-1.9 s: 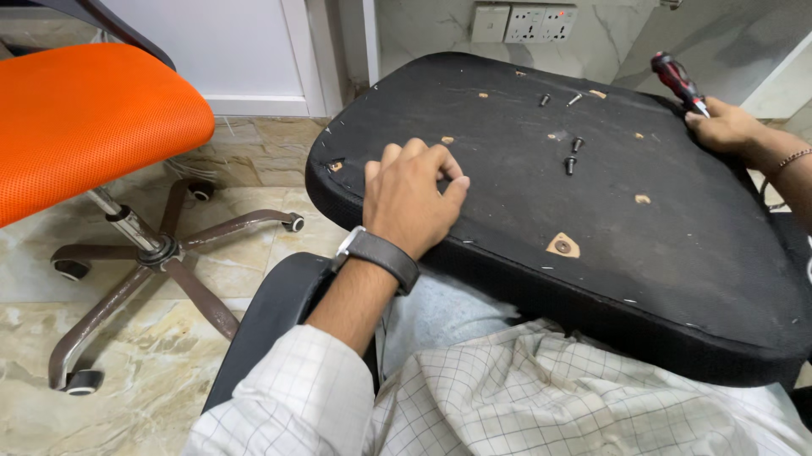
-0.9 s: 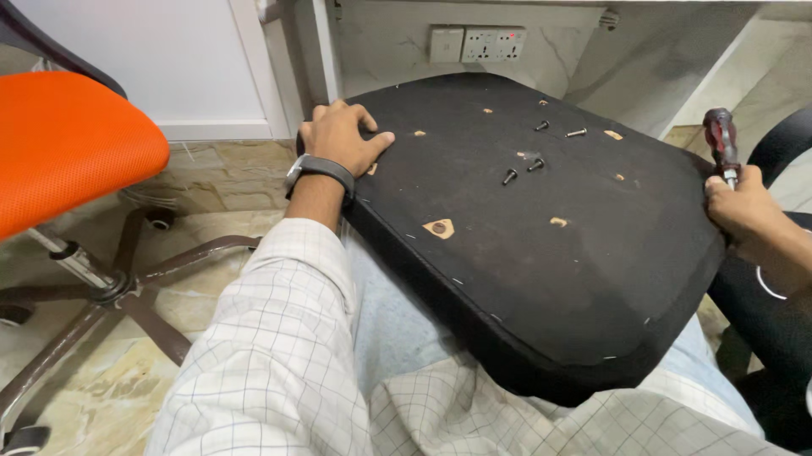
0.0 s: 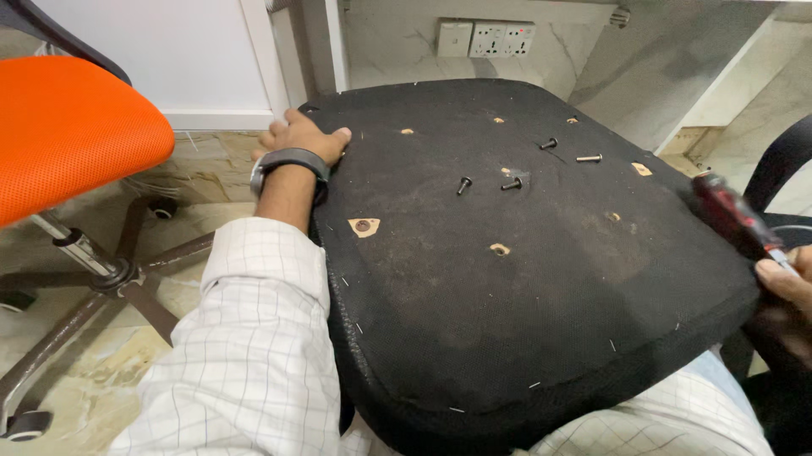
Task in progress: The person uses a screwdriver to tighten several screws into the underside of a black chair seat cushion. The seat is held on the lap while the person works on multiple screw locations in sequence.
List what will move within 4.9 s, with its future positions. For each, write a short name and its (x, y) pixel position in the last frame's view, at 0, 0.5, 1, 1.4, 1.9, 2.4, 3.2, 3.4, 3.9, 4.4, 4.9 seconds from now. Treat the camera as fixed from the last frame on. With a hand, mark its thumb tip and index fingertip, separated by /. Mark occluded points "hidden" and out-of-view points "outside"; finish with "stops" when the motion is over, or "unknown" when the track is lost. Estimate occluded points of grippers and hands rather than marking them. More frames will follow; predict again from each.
black chair seat cushion: (520, 234) (518, 251) stops
red and black screwdriver: (749, 228) (649, 189) (618, 140) (652, 131) (670, 130) (650, 137) (659, 140) (658, 139) (657, 169) (618, 149) (632, 148)
black screw: (463, 185) hidden hidden hidden (519, 259) (506, 256) (465, 229) (513, 269) (503, 255) (505, 260) (497, 250)
left hand: (348, 136)/(289, 115) (498, 223)/(502, 187) (452, 222)/(442, 215) (480, 233)/(476, 229) (525, 263)/(524, 247) (510, 259)/(519, 250) (482, 234)/(473, 231) (525, 278)/(510, 263) (518, 263)/(501, 254) (520, 270)/(507, 257) (512, 253)/(503, 238)
right hand: (754, 253)/(743, 273) (690, 201)/(693, 219) (624, 166)/(625, 190) (616, 172)/(605, 196) (596, 180)/(580, 197) (587, 194)/(573, 216) (593, 191)/(578, 207) (594, 191)/(579, 210) (582, 213)/(559, 226) (547, 196)/(526, 215) (562, 184)/(537, 202)

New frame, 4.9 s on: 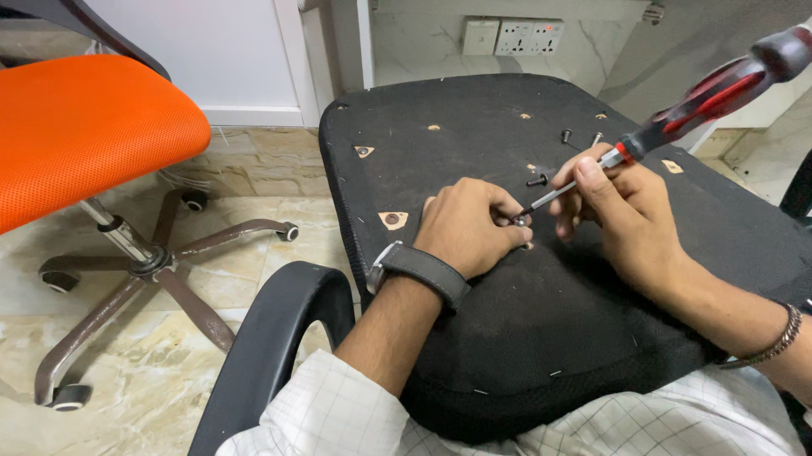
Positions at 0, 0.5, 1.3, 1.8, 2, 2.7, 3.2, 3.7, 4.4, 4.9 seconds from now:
red and black screwdriver: (665, 127) (650, 122) (631, 118) (598, 116) (605, 116) (636, 129) (624, 119) (616, 118) (625, 125) (615, 126)
left hand: (533, 234)/(525, 219) (540, 250)/(519, 241) (543, 255)/(525, 238) (539, 245)/(523, 240) (538, 247)/(518, 243) (536, 244)/(523, 242) (542, 250)/(530, 237) (541, 246)/(530, 238) (539, 238)/(530, 233) (536, 235)/(523, 234)
right hand: (589, 164)/(562, 184) (579, 170)/(560, 192) (570, 177)/(557, 196) (558, 189)/(533, 199) (547, 196)/(539, 205) (543, 204)/(557, 217) (575, 168)/(558, 200) (568, 176)/(553, 203) (576, 180)/(551, 195) (568, 188)/(545, 194)

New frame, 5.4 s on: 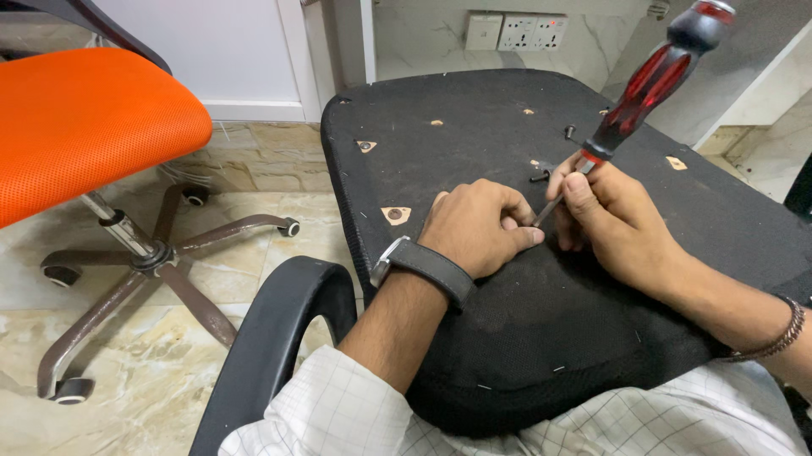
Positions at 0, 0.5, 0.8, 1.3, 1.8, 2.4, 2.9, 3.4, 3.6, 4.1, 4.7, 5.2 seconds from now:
red and black screwdriver: (622, 120) (641, 108) (621, 120) (613, 117) (612, 114) (636, 117) (671, 118) (675, 131) (649, 129) (666, 143) (609, 112) (616, 118)
black screw: hidden hidden hidden hidden (524, 233) (530, 232) (539, 223) (532, 213) (528, 227) hidden hidden hidden
left hand: (541, 239)/(528, 234) (544, 236)/(527, 232) (541, 239)/(522, 236) (542, 247)/(525, 234) (568, 281)/(520, 199) (561, 273)/(522, 206) (558, 274)/(523, 210) (548, 258)/(521, 223) (545, 260)/(524, 220) (537, 233)/(532, 215) (539, 242)/(524, 231) (538, 243)/(526, 232)
right hand: (575, 178)/(557, 195) (589, 166)/(564, 186) (567, 183)/(546, 197) (567, 180)/(551, 202) (565, 180)/(549, 195) (575, 181)/(559, 197) (596, 176)/(575, 193) (580, 180)/(560, 195) (566, 190)/(550, 215) (580, 177)/(554, 205) (558, 193)/(537, 203) (557, 189)/(536, 205)

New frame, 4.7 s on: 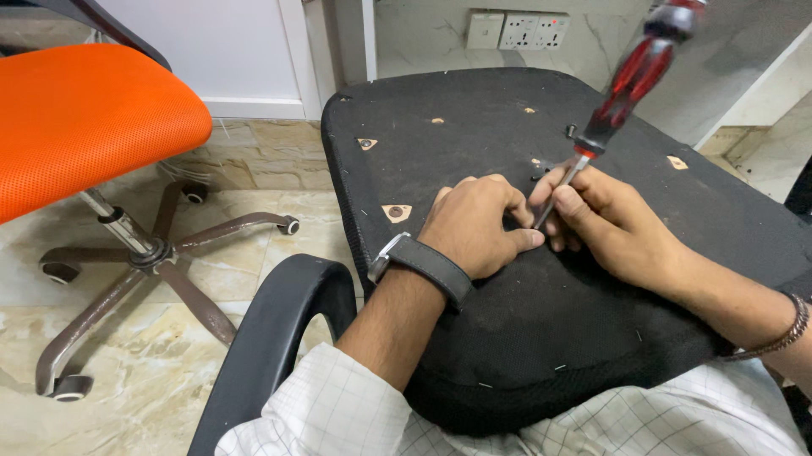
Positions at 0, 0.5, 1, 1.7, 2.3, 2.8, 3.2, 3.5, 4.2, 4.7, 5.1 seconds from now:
red and black screwdriver: (612, 111) (618, 118) (635, 124) (619, 119) (625, 124) (604, 114) (634, 121) (617, 121) (624, 121) (614, 119) (626, 123)
right hand: (559, 192)/(539, 202) (559, 189)/(537, 204) (552, 205)/(545, 211) (567, 193)/(540, 203) (559, 202)/(544, 198) (564, 200)/(545, 187) (560, 202)/(556, 200) (573, 193)/(547, 187) (569, 188)/(546, 196) (567, 193)/(542, 198) (559, 198)/(550, 195)

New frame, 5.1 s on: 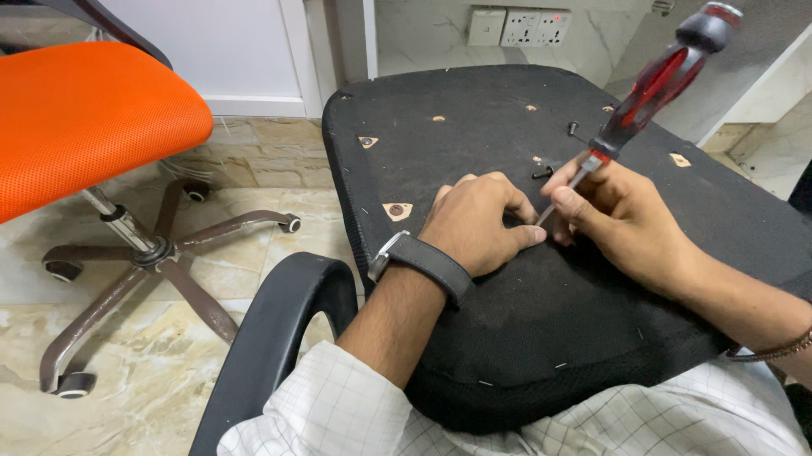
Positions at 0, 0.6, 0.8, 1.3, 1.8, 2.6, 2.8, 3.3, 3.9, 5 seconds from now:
red and black screwdriver: (629, 119) (654, 137) (646, 135) (669, 200) (673, 158) (657, 124) (646, 128) (643, 125) (633, 116) (656, 130)
left hand: (543, 238)/(531, 231) (544, 239)/(534, 230) (543, 233)/(531, 223) (536, 229)/(530, 219) (538, 202)/(537, 203) (533, 234)/(530, 225) (539, 234)/(529, 228) stops
right hand: (561, 195)/(551, 192) (559, 196)/(567, 207) (567, 197)/(551, 198) (572, 226)/(540, 194) (591, 171)/(573, 175) (587, 172)/(566, 190) (579, 178)/(559, 197) (583, 175)/(564, 194) (582, 177)/(560, 193) (572, 194)/(576, 205)

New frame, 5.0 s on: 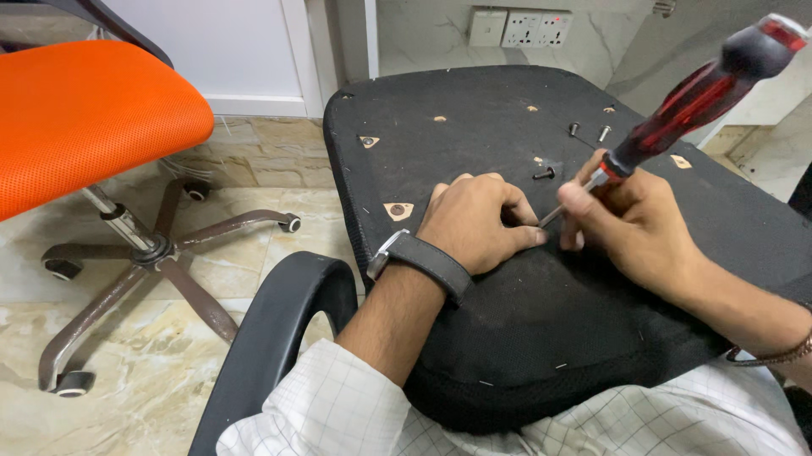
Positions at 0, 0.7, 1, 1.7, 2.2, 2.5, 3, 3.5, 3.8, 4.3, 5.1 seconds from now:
black chair seat cushion: (549, 225) (553, 230) (557, 229) (572, 230) (578, 226) stops
red and black screwdriver: (656, 133) (698, 121) (700, 132) (741, 192) (775, 149) outside outside outside outside outside outside
black screw: (543, 174) (543, 174) (543, 174) (543, 174) hidden hidden hidden (678, 243) (667, 234) (669, 223) hidden
left hand: (541, 240)/(529, 232) (424, 181)/(376, 143) (418, 180)/(375, 147) (480, 162)/(462, 123) (565, 205)/(569, 195) (560, 215)/(576, 195) (674, 230)/(674, 219) (677, 264)/(677, 238) (671, 259)/(661, 240) (680, 249)/(658, 226) (645, 177)/(640, 165)
right hand: (572, 196)/(576, 207) (706, 152)/(711, 158) (706, 167)/(712, 178) (768, 225)/(771, 222) (755, 196)/(749, 210) (805, 178)/(798, 206) outside/(799, 195) (798, 172)/(752, 211) (762, 171)/(736, 202) (781, 161)/(735, 180) (772, 159)/(744, 188)

